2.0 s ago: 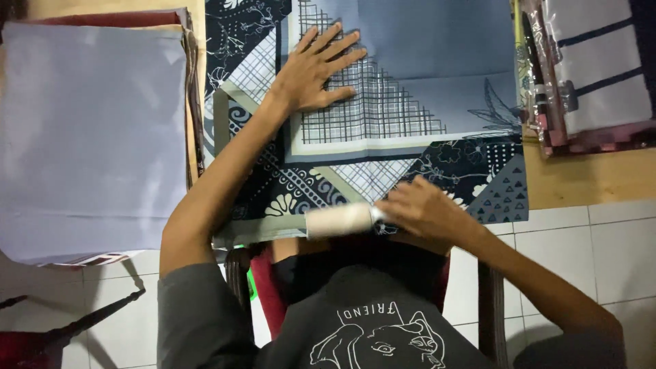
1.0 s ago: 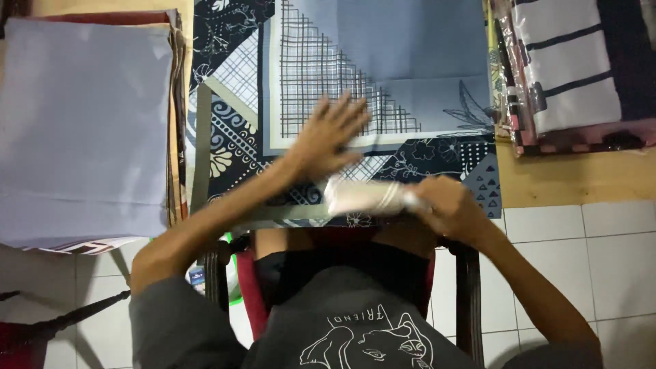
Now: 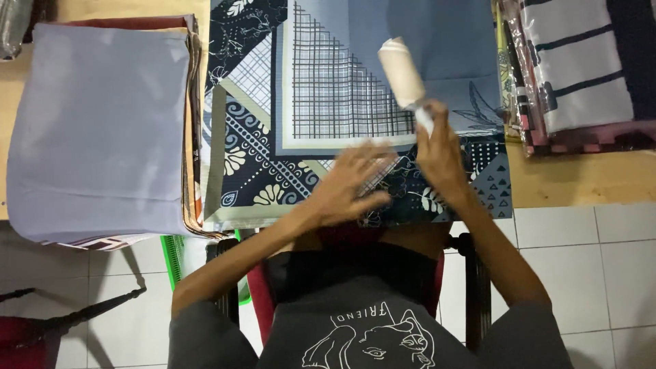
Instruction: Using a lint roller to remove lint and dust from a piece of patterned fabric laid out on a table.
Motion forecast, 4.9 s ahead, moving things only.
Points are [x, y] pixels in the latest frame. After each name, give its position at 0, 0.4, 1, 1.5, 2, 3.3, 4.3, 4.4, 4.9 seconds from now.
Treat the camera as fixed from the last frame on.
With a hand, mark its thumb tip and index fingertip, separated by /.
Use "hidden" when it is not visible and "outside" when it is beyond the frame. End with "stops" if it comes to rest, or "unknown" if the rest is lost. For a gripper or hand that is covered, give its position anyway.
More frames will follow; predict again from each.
white lint roller: [405, 81] [374, 132] [452, 106] [436, 106] [494, 111] [409, 192] [502, 192] [517, 194] [415, 175]
left hand: [390, 199]/[395, 154] [352, 143]/[337, 102] [317, 131]/[296, 88] [300, 135]/[278, 97] [314, 153]/[290, 110] [363, 197]/[353, 154] stops
right hand: [417, 128]/[414, 113] [389, 183]/[381, 180] [441, 164]/[433, 161] [433, 154]/[425, 152] [477, 156]/[469, 158] [411, 241]/[403, 234] [488, 235]/[476, 229] [498, 235]/[486, 231] [417, 223]/[408, 215]

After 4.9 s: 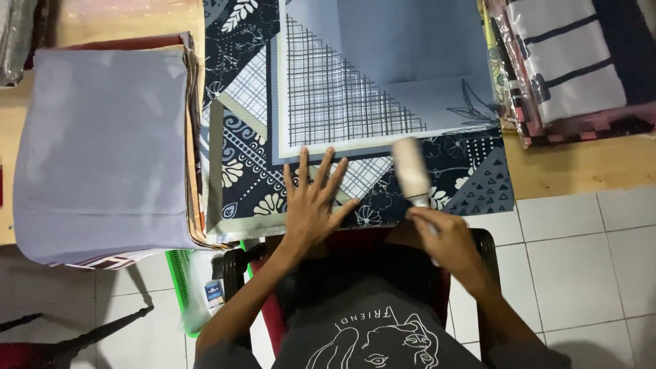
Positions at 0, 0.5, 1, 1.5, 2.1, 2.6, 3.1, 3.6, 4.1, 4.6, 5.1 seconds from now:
white lint roller: [412, 175] [405, 124] [475, 97] [420, 112] [421, 98] [296, 162] [250, 130] [249, 142] [254, 201] [304, 142] [275, 202]
left hand: [360, 202]/[347, 159] [352, 109]/[348, 70] [352, 98]/[345, 61] [348, 114]/[347, 80] [322, 84]/[330, 70] [277, 86]/[285, 58] [265, 75]/[279, 55] [257, 80]/[279, 57] [250, 76]/[277, 56] [260, 147]/[254, 114] [253, 170]/[251, 140]
right hand: [417, 223]/[408, 216] [410, 176]/[402, 169] [466, 142]/[457, 140] [426, 157]/[420, 154] [422, 145]/[415, 141] [329, 174]/[333, 168] [283, 139]/[281, 132] [284, 155]/[279, 143] [290, 193]/[282, 187] [316, 195]/[323, 175] [286, 247]/[277, 253]

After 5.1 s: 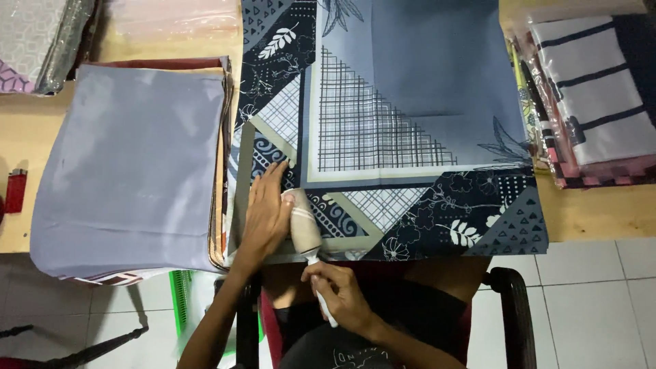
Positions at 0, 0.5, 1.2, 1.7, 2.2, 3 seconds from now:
white lint roller: [304, 228] [399, 208] [430, 215] [402, 229] [516, 225] [587, 207]
left hand: [288, 193]/[285, 162] [304, 196]/[292, 162] [311, 201]/[299, 164] [313, 201]/[300, 163] [315, 201]/[302, 163] [335, 164]/[326, 132]
right hand: [313, 276]/[304, 282] [398, 259]/[389, 258] [430, 263]/[420, 264] [417, 281]/[406, 283] [498, 272]/[486, 273] [534, 245]/[524, 241]

